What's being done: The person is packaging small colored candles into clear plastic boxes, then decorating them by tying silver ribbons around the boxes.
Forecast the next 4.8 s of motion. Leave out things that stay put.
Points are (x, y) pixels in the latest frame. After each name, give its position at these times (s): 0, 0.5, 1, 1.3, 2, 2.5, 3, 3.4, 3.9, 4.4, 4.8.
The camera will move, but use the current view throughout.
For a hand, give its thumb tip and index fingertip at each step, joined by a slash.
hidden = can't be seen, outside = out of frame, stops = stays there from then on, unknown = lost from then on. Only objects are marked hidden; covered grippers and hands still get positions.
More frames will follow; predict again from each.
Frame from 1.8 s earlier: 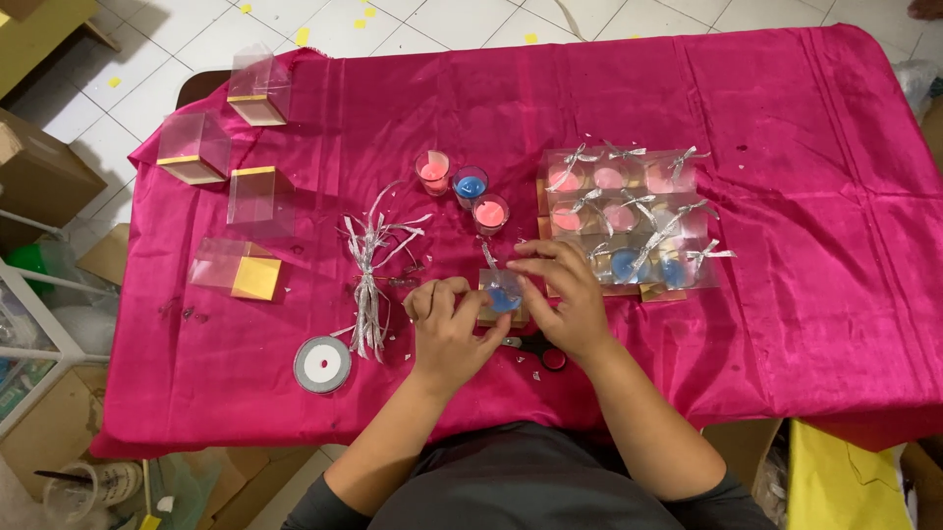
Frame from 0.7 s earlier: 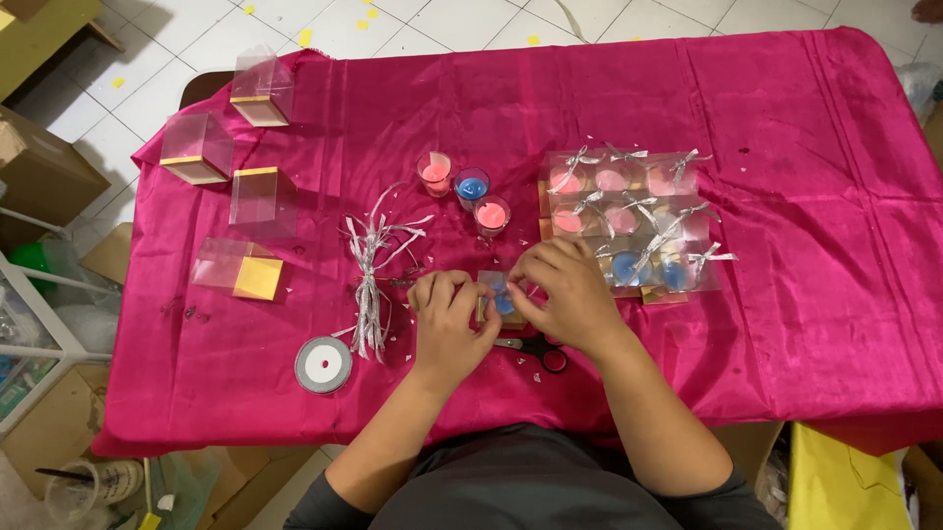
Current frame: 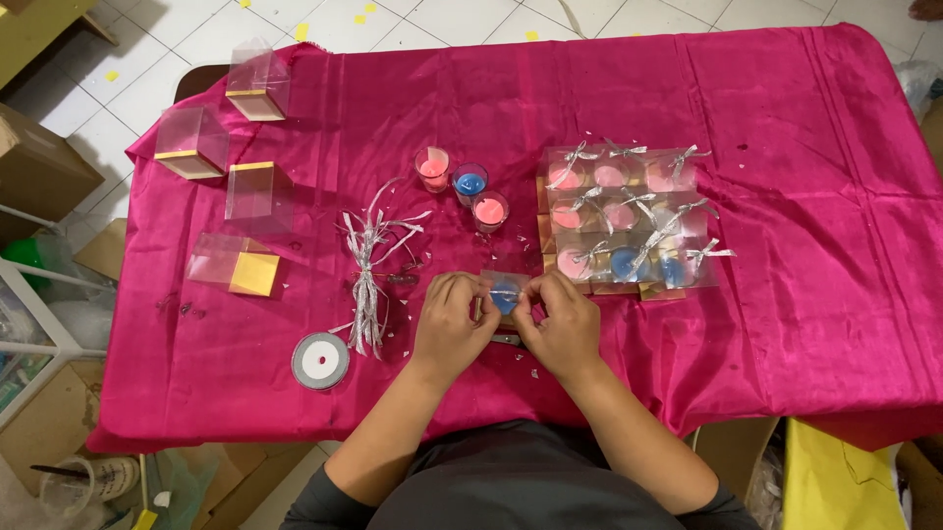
left hand: (480, 297)/(483, 300) (487, 301)/(485, 287) (502, 298)/(502, 287) (501, 291)/(502, 286) (497, 290)/(499, 291) (502, 290)/(510, 282) (496, 291)/(503, 280) (495, 288)/(502, 277) (495, 288)/(509, 270) (493, 278)/(510, 272) (505, 286)/(506, 285)
right hand: (524, 295)/(526, 301) (520, 298)/(522, 301) (512, 301)/(516, 298) (515, 303)/(518, 303) (507, 310)/(511, 309) (510, 306)/(514, 306) (531, 313)/(532, 297) (537, 308)/(545, 274) (519, 294)/(519, 289) (524, 301)/(515, 292) (515, 303)/(509, 292)

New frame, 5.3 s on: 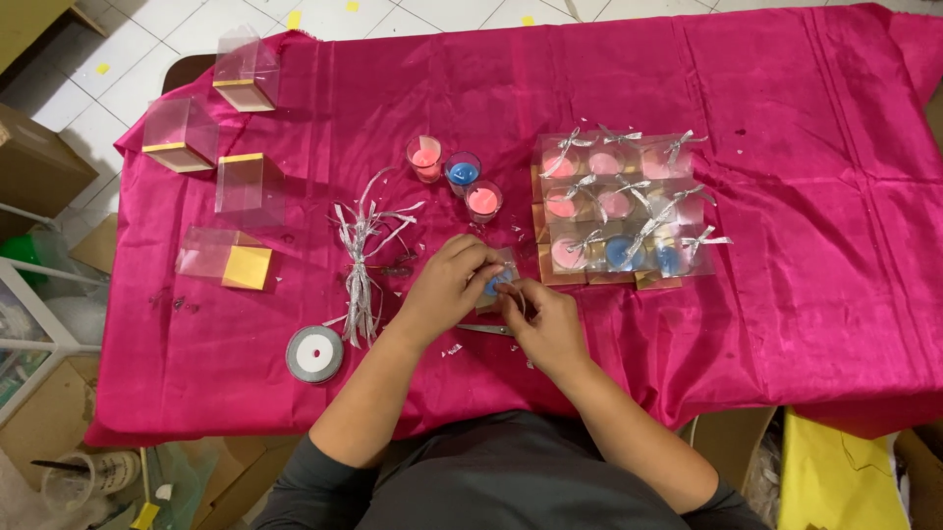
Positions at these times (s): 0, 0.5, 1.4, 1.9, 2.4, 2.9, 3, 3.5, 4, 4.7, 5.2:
silver ribbon piece: (501, 277) (500, 275) (487, 268) (488, 262) (490, 270) stops
black-handled scissors: (505, 330) (505, 330) (505, 330) (505, 330) (505, 330) (512, 335) (512, 335) (518, 343) (519, 344) (504, 348) (502, 346)
left hand: (500, 269)/(500, 265) (499, 272)/(501, 266) (485, 284)/(485, 248) (484, 271)/(483, 266) (479, 270)/(476, 267) (458, 299)/(452, 288) (461, 303)/(458, 292) (452, 308)/(468, 297) (457, 311)/(466, 288) (462, 315)/(472, 291) (461, 315)/(473, 291)
right hand: (507, 301)/(501, 295) (502, 298)/(509, 283) (503, 277)/(505, 282) (500, 264)/(498, 260) (503, 271)/(503, 269) (548, 345)/(539, 327) (548, 345)/(541, 322) (555, 366)/(538, 336) (529, 386)/(511, 350) (512, 384)/(505, 350) (510, 381)/(504, 351)

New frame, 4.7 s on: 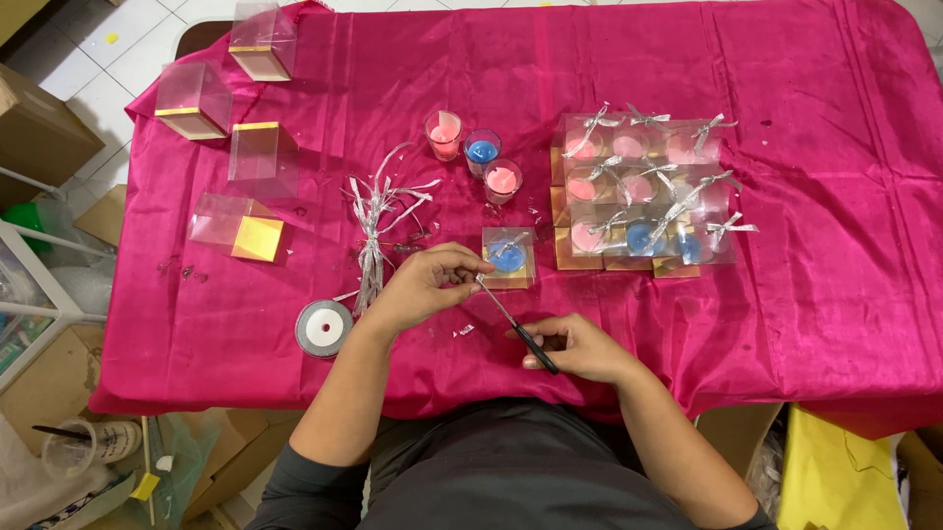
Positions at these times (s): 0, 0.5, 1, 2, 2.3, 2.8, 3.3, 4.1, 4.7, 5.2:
black-handled scissors: (519, 328) (516, 326) (576, 326) (559, 255) (557, 267) (568, 330) (557, 285) (574, 257) (562, 291) (566, 327)
left hand: (478, 292)/(489, 268) (477, 292)/(490, 268) (440, 289)/(425, 293) (518, 273)/(517, 260) (517, 279)/(525, 275) (510, 290)/(516, 267) (509, 285)/(524, 273) (527, 291)/(521, 277) (516, 285)/(518, 272) (514, 292)/(519, 269)
right hand: (523, 366)/(516, 332) (521, 364)/(515, 334) (580, 372)/(564, 327) (525, 285)/(535, 254) (529, 299)/(537, 265) (566, 375)/(561, 343) (520, 302)/(539, 266) (527, 282)/(540, 261) (548, 335)/(552, 297) (566, 370)/(561, 344)

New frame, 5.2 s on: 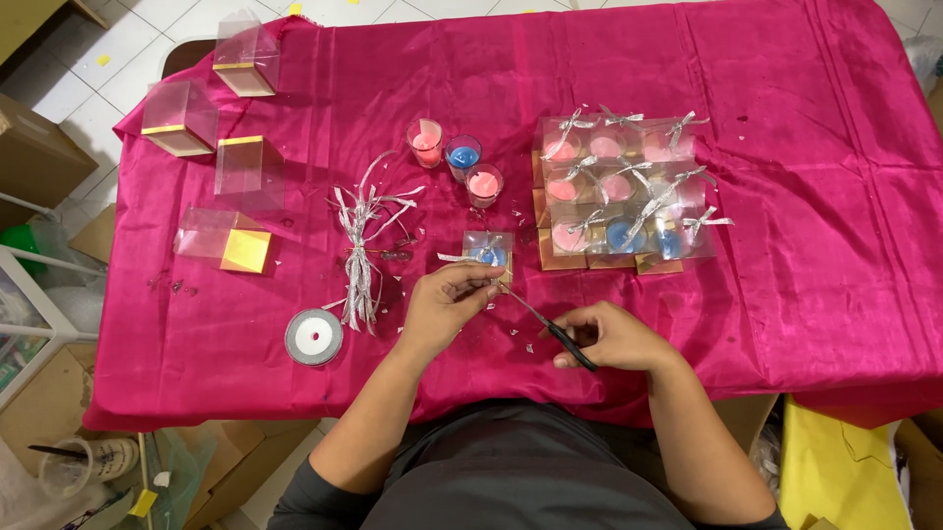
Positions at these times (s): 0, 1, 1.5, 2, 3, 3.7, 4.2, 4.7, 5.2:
black-handled scissors: (551, 325) (582, 268) (570, 249) (553, 254) (518, 301) (543, 315) (517, 305) stops
left hand: (497, 292)/(501, 269) (504, 299)/(508, 254) (492, 286)/(500, 263) (503, 260)/(498, 250) (501, 255)/(495, 250) (447, 253)/(456, 238) (483, 269)/(468, 258) (475, 250)/(472, 252) (470, 246)/(466, 252)
right hand: (553, 368)/(548, 342) (519, 286)/(538, 260) (515, 264)/(532, 244) (507, 282)/(520, 256) (497, 330)/(507, 309) (571, 350)/(559, 313) (536, 298)/(530, 295) (498, 248)/(498, 241) (504, 250)/(507, 253)

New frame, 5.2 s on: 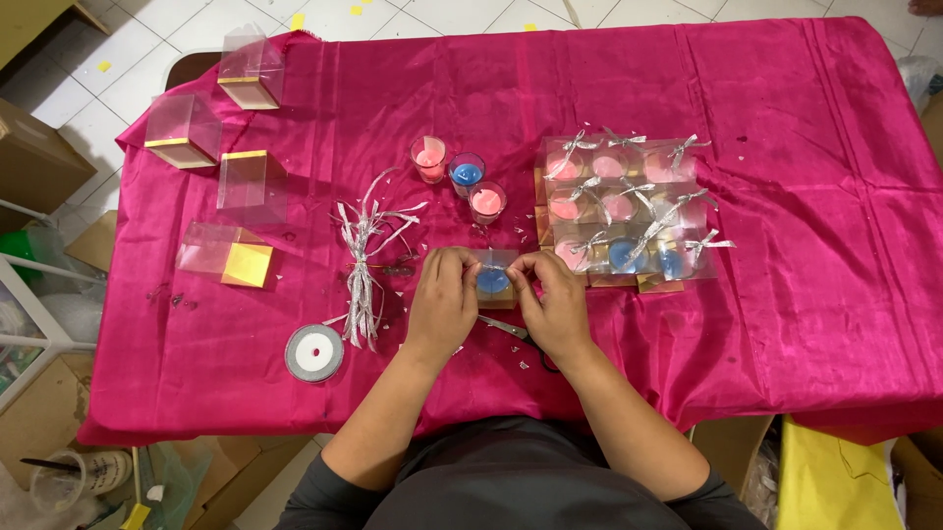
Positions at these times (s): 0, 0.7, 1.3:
clear box with blue candle: (494, 278) (495, 278) (511, 259)
silver ribbon piece: (494, 266) (497, 267) (509, 253)
left hand: (474, 265)/(471, 271) (493, 317)/(462, 234) (510, 295)/(486, 223)
right hand: (509, 269)/(511, 273) (504, 314)/(520, 255) (526, 296)/(534, 234)

